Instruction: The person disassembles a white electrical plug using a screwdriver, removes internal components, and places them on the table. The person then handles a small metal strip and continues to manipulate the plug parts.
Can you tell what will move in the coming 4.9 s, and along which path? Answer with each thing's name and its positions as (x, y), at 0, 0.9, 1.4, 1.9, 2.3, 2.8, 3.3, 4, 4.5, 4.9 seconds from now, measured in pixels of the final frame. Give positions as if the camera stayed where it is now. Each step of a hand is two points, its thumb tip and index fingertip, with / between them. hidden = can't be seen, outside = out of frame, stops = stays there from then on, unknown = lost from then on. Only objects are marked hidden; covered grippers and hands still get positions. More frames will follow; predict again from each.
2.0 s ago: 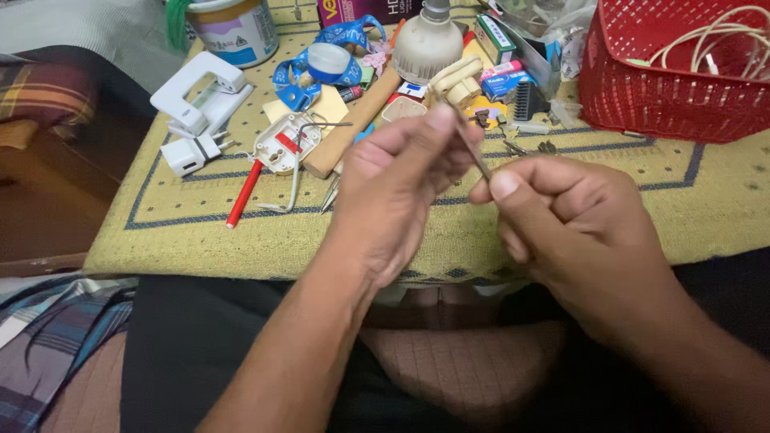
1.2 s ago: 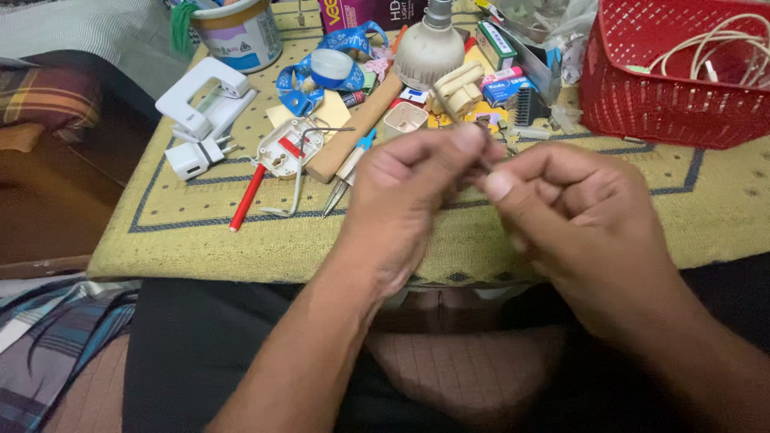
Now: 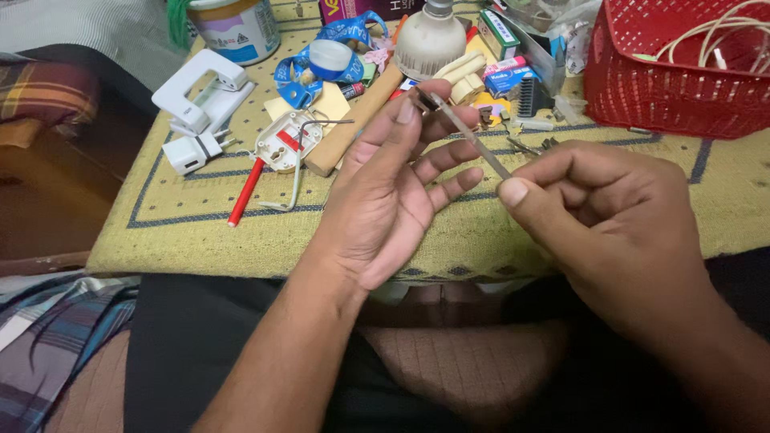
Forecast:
thin flat metal file: (476, 143) (494, 163) (491, 154) (523, 171) stops
small metal contact strip: (421, 100) hidden hidden hidden (482, 158) (462, 141) (466, 133) (470, 138) (456, 127) (462, 133)
bent white wire with stripped end: (297, 172) (297, 172) (287, 110) (574, 162) (615, 138) (575, 181) (536, 202) (464, 202) (480, 166) (494, 136)
left hand: (408, 112)/(443, 91) (301, 166)/(294, 185) (305, 145)/(304, 169) (487, 146)/(505, 164) (475, 149)/(476, 149) (447, 132)/(465, 135) (455, 140)/(460, 125) (461, 141)/(457, 113) (443, 133)/(445, 114) (451, 138)/(452, 116)
right hand: (513, 192)/(506, 199) (524, 175)/(538, 159) (516, 185)/(512, 157) (549, 154)/(540, 141) (578, 130)/(566, 127) (528, 189)/(511, 168) (501, 199)/(481, 183) (490, 218)/(478, 209) (496, 175)/(489, 163) (510, 157)/(498, 152)

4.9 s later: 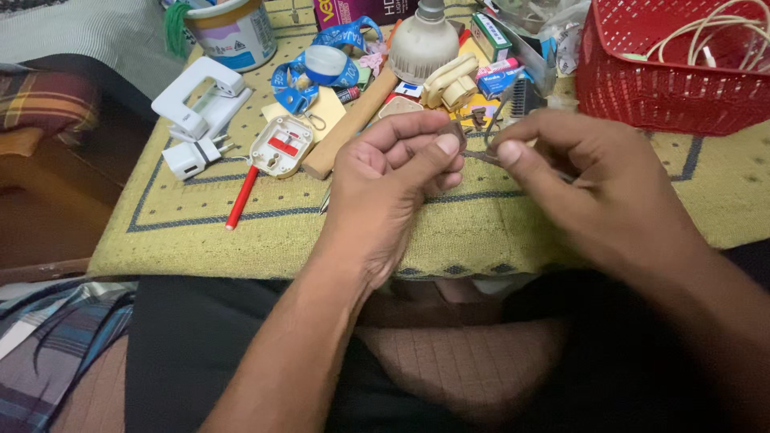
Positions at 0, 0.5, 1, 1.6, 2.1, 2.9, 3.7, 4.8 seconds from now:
small metal contact strip: (458, 136) (466, 139) (424, 122) (363, 113) (314, 105) (393, 152) hidden hidden
bent white wire with stripped end: (490, 138) (472, 168) (490, 177) (499, 187) stops
clear-handled tester screwdriver: (551, 170) (551, 170) (551, 170) (551, 170) (559, 172) (566, 174) (650, 131) hidden
cream cube plug housing: (401, 108) (401, 108) (401, 108) (424, 122) (322, 95) (419, 131) stops
white plastic plug insert: (353, 166) (353, 166) (353, 166) (353, 166) (353, 166) (353, 166) (366, 185) (331, 163)
left hand: (447, 140)/(449, 119) (454, 143)/(455, 124) (414, 126)/(410, 116) (412, 148)/(415, 133) (314, 108)/(306, 101) (383, 158)/(375, 151) (386, 192)/(383, 182) (308, 150)/(308, 145)
right hand: (505, 159)/(495, 154) (491, 185)/(483, 169) (506, 165)/(505, 135) (625, 117)/(624, 110) (546, 132)/(541, 119) (597, 185)/(598, 174) (692, 127)/(683, 138) (536, 179)/(539, 166)

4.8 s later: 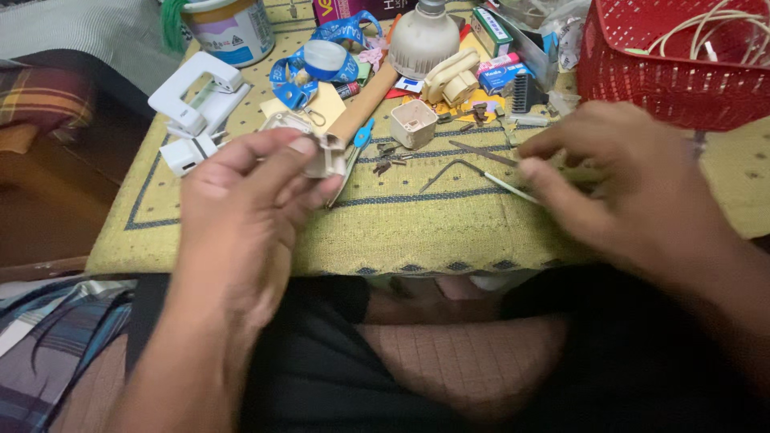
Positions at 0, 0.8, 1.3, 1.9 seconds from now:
small metal contact strip: hidden (308, 143) (436, 167) (380, 125)
bent white wire with stripped end: (493, 178) (535, 152) (507, 156) (500, 160)
white plastic plug insert: (325, 156) (320, 158) (431, 170) (431, 162)
left hand: (302, 143)/(302, 138) (301, 148)/(302, 145) (437, 174)/(431, 162) (377, 136)/(369, 122)
right hand: (533, 173)/(536, 160) (552, 170)/(559, 154) (544, 173)/(543, 147) (605, 131)/(605, 116)

